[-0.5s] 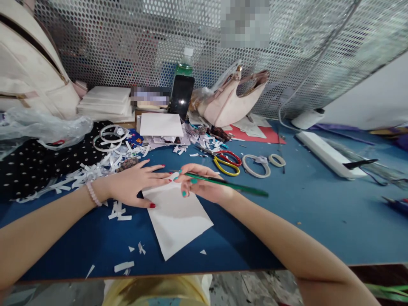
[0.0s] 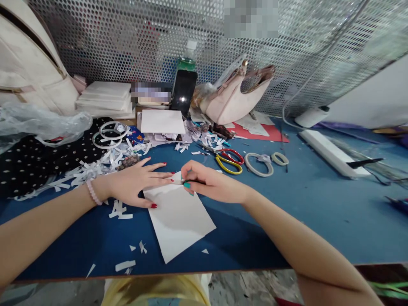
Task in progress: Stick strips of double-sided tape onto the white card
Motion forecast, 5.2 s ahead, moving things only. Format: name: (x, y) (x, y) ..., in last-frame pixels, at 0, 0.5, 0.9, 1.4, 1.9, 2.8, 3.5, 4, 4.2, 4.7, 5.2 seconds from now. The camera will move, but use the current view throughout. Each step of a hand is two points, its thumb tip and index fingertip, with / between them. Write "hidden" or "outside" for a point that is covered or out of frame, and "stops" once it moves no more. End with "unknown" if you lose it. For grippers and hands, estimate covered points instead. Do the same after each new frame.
right hand: (183, 187)/(184, 183) (175, 190)/(177, 196) (175, 192)/(177, 198) (176, 193)/(177, 198) (180, 190)/(177, 194) (177, 192)/(177, 199) (177, 192)/(177, 197) (179, 192)/(178, 196) (180, 192)/(177, 195) (182, 187)/(181, 192) (180, 189)/(177, 192)

